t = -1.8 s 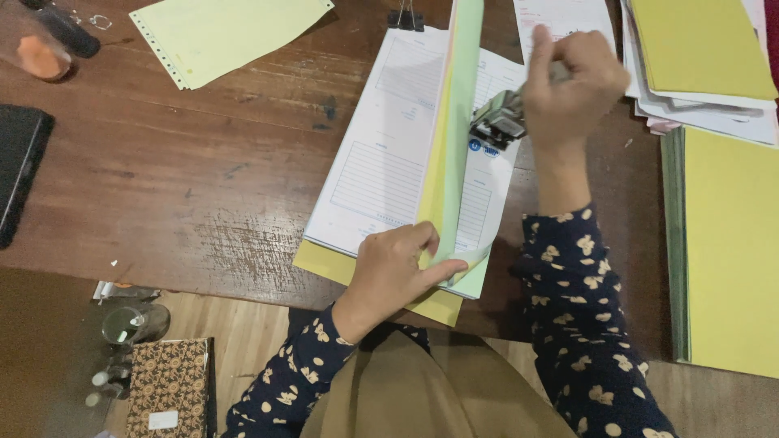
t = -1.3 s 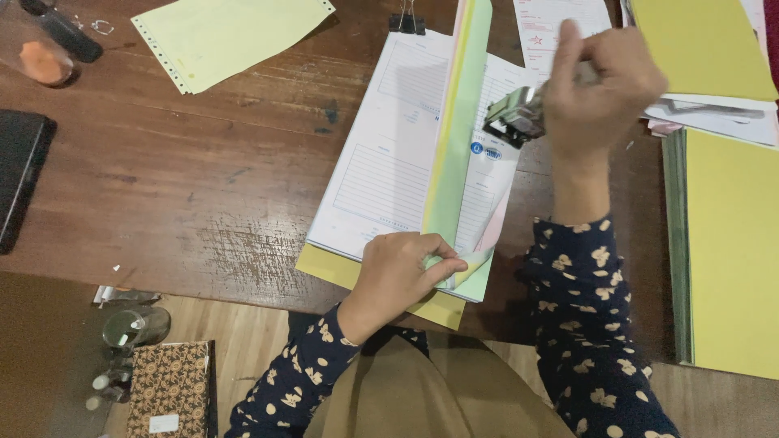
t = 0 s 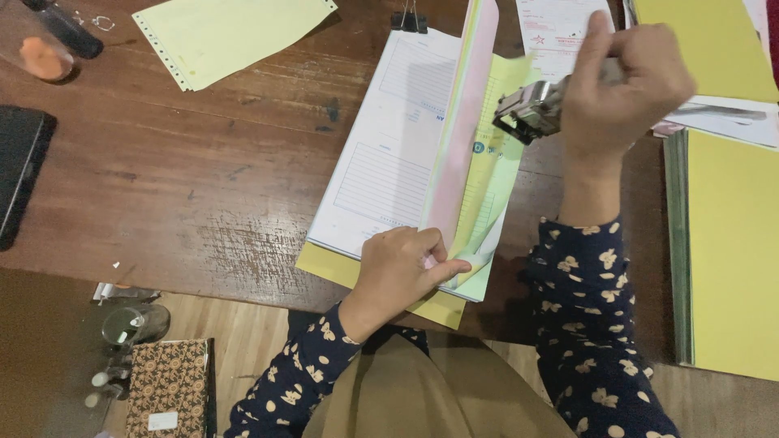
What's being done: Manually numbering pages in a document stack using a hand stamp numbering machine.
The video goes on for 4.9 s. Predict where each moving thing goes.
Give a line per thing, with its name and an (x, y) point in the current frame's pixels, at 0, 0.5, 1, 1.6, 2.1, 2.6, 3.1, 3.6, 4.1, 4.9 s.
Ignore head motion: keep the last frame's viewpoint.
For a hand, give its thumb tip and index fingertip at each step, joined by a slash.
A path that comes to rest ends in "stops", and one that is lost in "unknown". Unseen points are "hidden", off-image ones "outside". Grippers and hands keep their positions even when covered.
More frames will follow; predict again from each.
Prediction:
metal hand numbering stamp: (542, 107) (496, 127) (549, 108) (523, 113) (497, 126) (502, 131) (517, 115) (498, 122) (493, 129) (596, 105)
left hand: (469, 268)/(434, 264) (469, 271)/(467, 206) (468, 268)/(440, 264) (471, 269)/(444, 267) (469, 268)/(460, 255) (472, 274)/(461, 206) (469, 272)/(455, 256) (477, 286)/(431, 278) (458, 261)/(432, 271) (431, 256)/(408, 255)
right hand: (603, 13)/(594, 66) (499, 57)/(511, 91) (639, 4)/(636, 77) (569, 20)/(571, 69) (509, 54)/(516, 91) (513, 42)/(520, 82) (556, 21)/(562, 81) (520, 40)/(526, 79) (508, 53)/(515, 94) outside/(693, 62)

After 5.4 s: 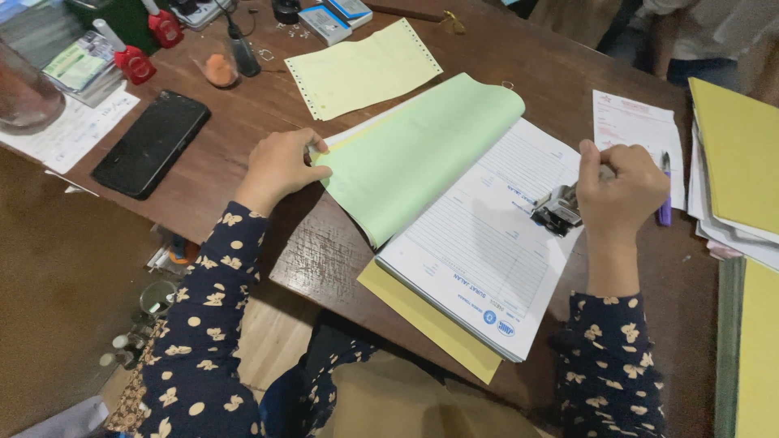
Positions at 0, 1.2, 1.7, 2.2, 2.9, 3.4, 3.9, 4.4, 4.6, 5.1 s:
metal hand numbering stamp: (564, 206) (565, 206) (567, 207) (552, 208) (624, 205) (566, 205) (567, 206) (562, 210) (554, 209) (563, 208)
orange sponge in clear plastic: (220, 71) (243, 124) (260, 137) stops
left hand: (327, 171)/(322, 153) (246, 124)/(238, 121) (501, 285)/(502, 284) (527, 322)/(525, 304) (514, 329)/(497, 326) (514, 309)/(520, 247) (512, 326)/(505, 309) (517, 325)/(511, 258) (513, 325)/(505, 306) (519, 330)/(470, 316)
right hand: (590, 137)/(595, 173) (600, 140)/(610, 172) (604, 136)/(603, 174) (578, 152)/(577, 178) (704, 136)/(691, 183) (593, 142)/(596, 173) (603, 142)/(597, 175) (589, 142)/(594, 176) (583, 153)/(582, 179) (598, 145)/(597, 174)

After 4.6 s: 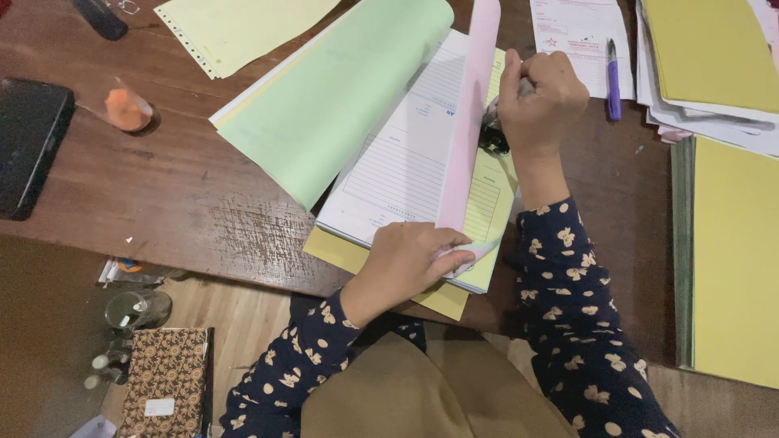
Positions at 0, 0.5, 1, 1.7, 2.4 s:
left hand: (471, 260)/(463, 240) (478, 263)/(427, 260) (470, 260)/(468, 236) (470, 256)/(473, 226) (472, 259)/(468, 237)
right hand: (515, 52)/(520, 84) (529, 39)/(534, 75) (534, 42)/(538, 87) (513, 48)/(522, 79) (517, 53)/(520, 85)

